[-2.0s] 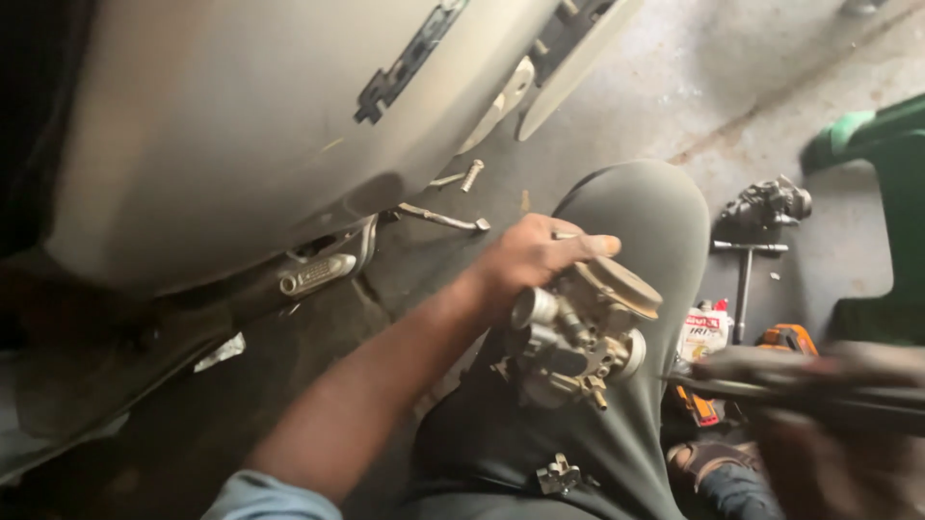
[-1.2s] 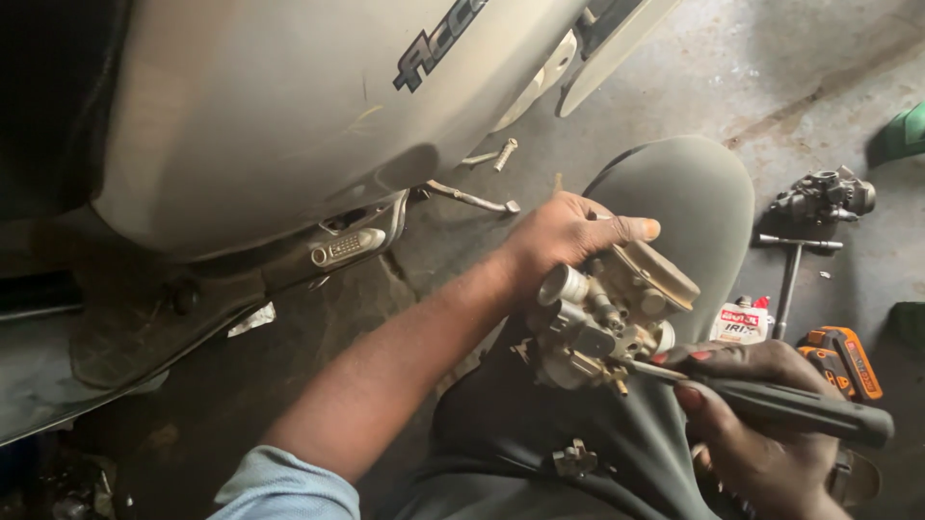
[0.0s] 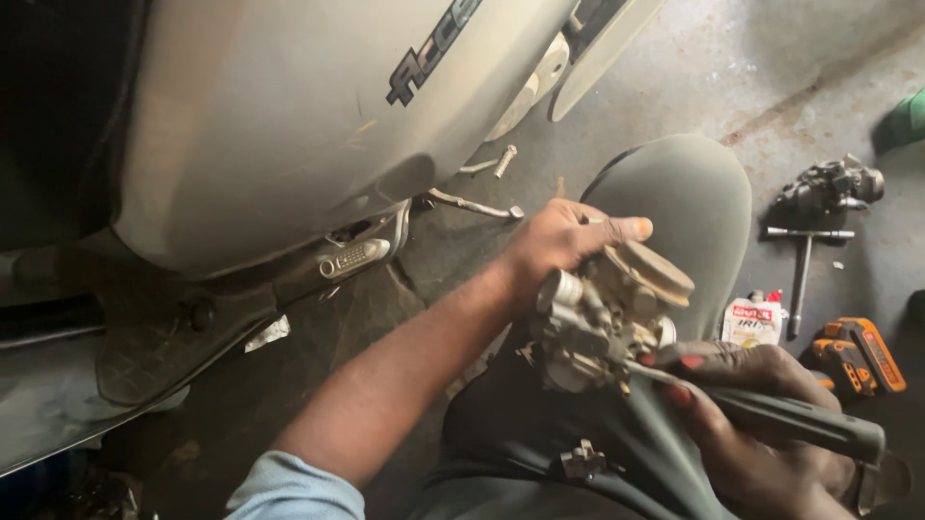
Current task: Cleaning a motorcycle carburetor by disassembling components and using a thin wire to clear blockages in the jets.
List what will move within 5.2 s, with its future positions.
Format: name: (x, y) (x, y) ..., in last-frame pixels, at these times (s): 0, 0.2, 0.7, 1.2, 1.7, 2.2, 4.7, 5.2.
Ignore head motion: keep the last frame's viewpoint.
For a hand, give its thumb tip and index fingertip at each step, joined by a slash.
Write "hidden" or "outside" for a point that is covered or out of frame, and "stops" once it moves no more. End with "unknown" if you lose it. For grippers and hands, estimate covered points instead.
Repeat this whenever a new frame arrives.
metal carburetor with round cap: (607, 315) (604, 309) (806, 377) (634, 268) (652, 280) (646, 280) (696, 311) (691, 308)
black-handled screwdriver: (760, 409) (764, 393) (920, 397) (802, 365) (789, 385) (773, 398) hidden (790, 460)
left hand: (640, 224)/(635, 262) (632, 220)/(629, 256) (768, 324)/(737, 328) (680, 175)/(654, 215) (701, 187)/(672, 226) (693, 183)/(671, 222) (735, 201)/(705, 254) (731, 196)/(713, 249)
right hand: (677, 382)/(692, 367) (697, 380)/(711, 367) (795, 343)/(825, 319) (721, 357)/(748, 326) (701, 374)/(722, 342) (690, 385)/(698, 359) unknown

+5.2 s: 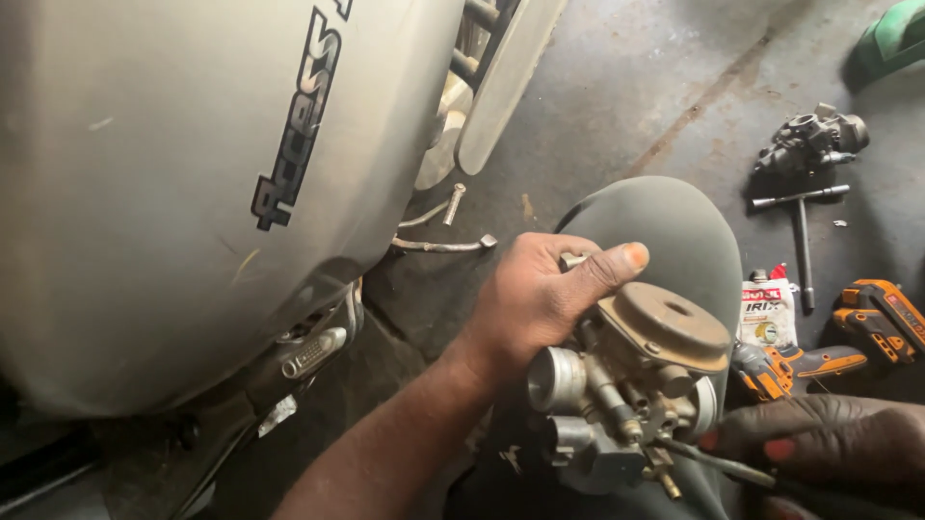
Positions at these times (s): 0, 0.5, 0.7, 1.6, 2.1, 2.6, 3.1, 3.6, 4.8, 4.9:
metal carburetor with round cap: (627, 387) (627, 390) (627, 390) (618, 386) (619, 392) (577, 381) (600, 365) (621, 371) (541, 446) (547, 451)
black-handled screwdriver: (809, 494) (819, 496) (824, 494) (804, 489) (793, 487) outside hidden hidden hidden hidden
left hand: (636, 251)/(639, 305) (642, 256)/(645, 308) (643, 258)/(643, 308) (626, 254)/(643, 305) (625, 256)/(640, 307) (568, 264)/(588, 275) (591, 250)/(602, 288) (606, 259)/(611, 293) (512, 350)/(527, 371) (507, 350)/(529, 368)
right hand: (772, 447)/(716, 448) (765, 469)/(701, 459) (733, 448)/(676, 444) unknown

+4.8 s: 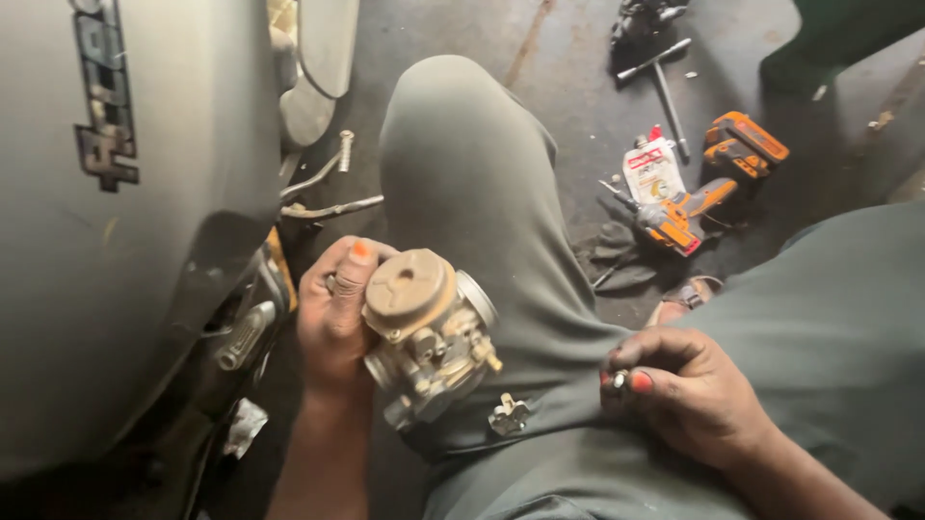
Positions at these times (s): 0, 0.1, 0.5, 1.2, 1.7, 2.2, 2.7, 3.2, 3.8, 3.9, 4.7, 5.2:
metal carburetor with round cap: (431, 332) (436, 333) (469, 332) (490, 320) stops
small silver screw: (620, 380) (629, 393) (626, 408) (518, 390) (513, 379) (512, 379) (514, 378) (514, 378) (509, 376) (511, 377) (510, 376) (504, 375)
left hand: (369, 251)/(401, 271) (362, 252)/(400, 266) (389, 308)/(392, 268) (520, 401)/(512, 378) (520, 387)/(511, 373) (521, 389)/(509, 372) (520, 386)/(512, 371) (524, 387)/(509, 372) (520, 389)/(507, 372) (518, 388)/(503, 371) (515, 388)/(501, 371) (511, 384)/(497, 370)
right hand: (642, 383)/(623, 371) (649, 397)/(634, 381) (645, 418)/(637, 396) (570, 401)/(563, 372) (554, 399)/(546, 378) (552, 404)/(547, 382) (553, 397)/(539, 376) (551, 399)/(542, 375) (550, 402)/(546, 369) (558, 402)/(550, 371) (551, 401)/(544, 368) (544, 399)/(536, 367)

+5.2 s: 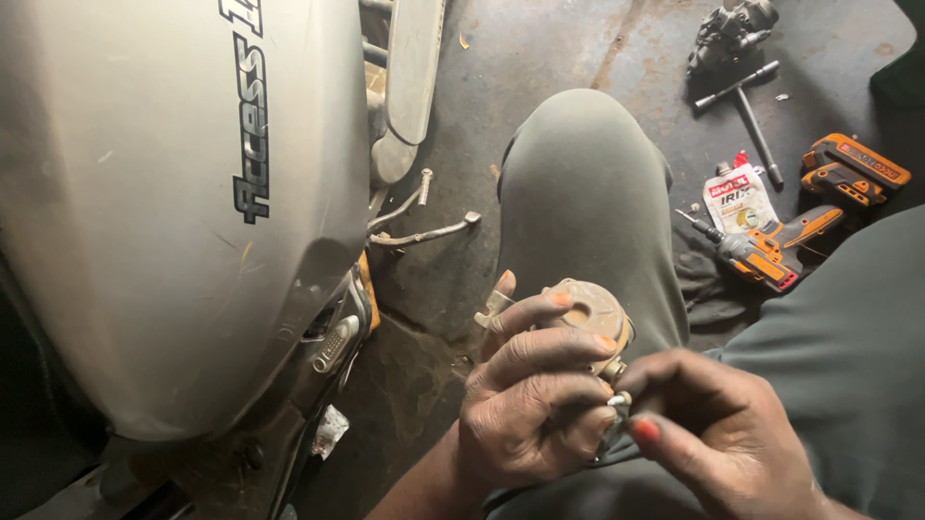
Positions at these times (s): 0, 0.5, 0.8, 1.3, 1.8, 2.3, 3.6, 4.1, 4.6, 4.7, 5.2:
metal carburetor with round cap: (588, 339) (589, 344) (589, 343) (588, 342) (589, 343) (590, 344) (592, 343) (594, 344) (587, 343) (569, 346) (553, 345)
small silver screw: (619, 400) (618, 409) (622, 407) (621, 405) (620, 405) (619, 406) hidden hidden (629, 401) (636, 392) (595, 377)
left hand: (619, 409)/(602, 394) (621, 415)/(608, 393) (622, 418)/(611, 396) (620, 416)/(607, 396) (619, 415)/(608, 395) (621, 415)/(607, 392) (624, 424)/(618, 405) (634, 439)/(629, 416) (620, 427)/(611, 385) (576, 394)/(578, 360) (481, 350)/(530, 331)
right hand: (640, 426)/(628, 393) (645, 423)/(633, 403) (640, 428)/(628, 395) (638, 428)/(626, 394) (638, 427)/(625, 394) (636, 428)/(632, 397) (645, 428)/(619, 400) (648, 424)/(625, 408) (653, 409)/(636, 395) (657, 404)/(644, 387) (602, 390)/(598, 359)

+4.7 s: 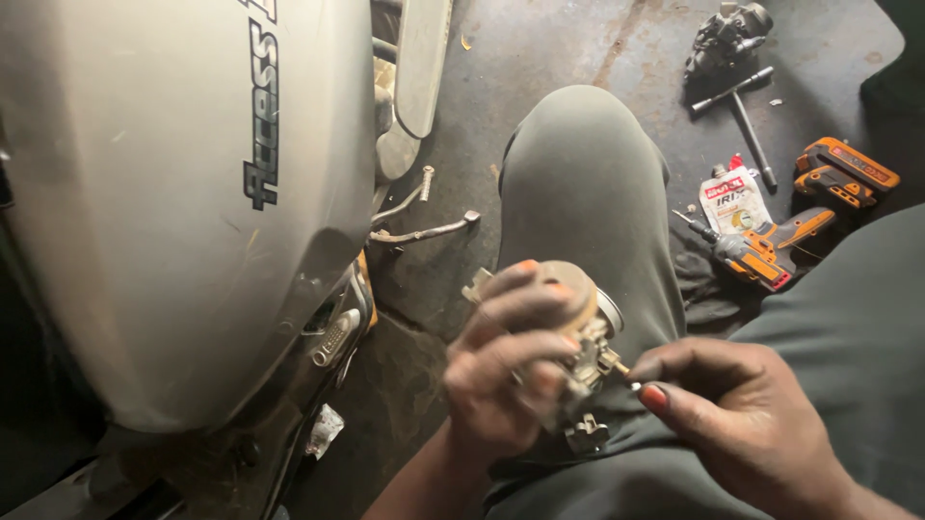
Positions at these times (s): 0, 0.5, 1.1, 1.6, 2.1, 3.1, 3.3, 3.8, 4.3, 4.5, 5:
metal carburetor with round cap: (569, 335) (554, 334) (526, 340) stops
small silver screw: (634, 386) (595, 367) hidden hidden hidden hidden hidden hidden hidden hidden hidden
left hand: (576, 381)/(578, 349) (484, 337)/(532, 321) (480, 355)/(528, 327) (480, 357)/(530, 329) stops
right hand: (655, 398)/(643, 381) (602, 381)/(598, 350) (583, 377)/(569, 337) (589, 374)/(564, 340) (584, 373)/(565, 332) stops

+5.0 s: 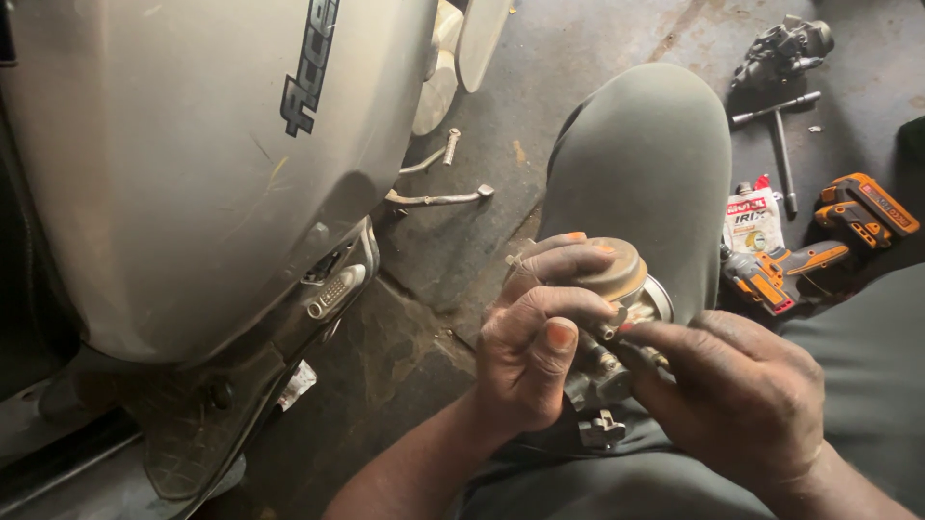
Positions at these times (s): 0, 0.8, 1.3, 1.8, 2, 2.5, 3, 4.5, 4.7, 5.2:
metal carburetor with round cap: (610, 318) (607, 317) (608, 316) (601, 316) (597, 316) (584, 317) (602, 297) (598, 316) (608, 317) (617, 312)
small silver screw: hidden hidden hidden hidden hidden hidden hidden (698, 183) (676, 327) (651, 338)
left hand: (569, 327)/(604, 313) (567, 327)/(602, 313) (567, 326)/(603, 310) (554, 317)/(592, 306) (550, 317)/(592, 302) (512, 340)/(573, 295) (593, 369)/(576, 265) (599, 404)/(581, 274) (629, 419)/(598, 285) (655, 423)/(620, 287)
right hand: (630, 356)/(629, 323) (631, 354)/(627, 323) (627, 354)/(629, 321) (671, 354)/(623, 330) (671, 353)/(619, 331) (759, 348)/(738, 327) outside/(922, 169) (710, 195)/(713, 174) (698, 331)/(702, 298) (660, 355)/(672, 327)

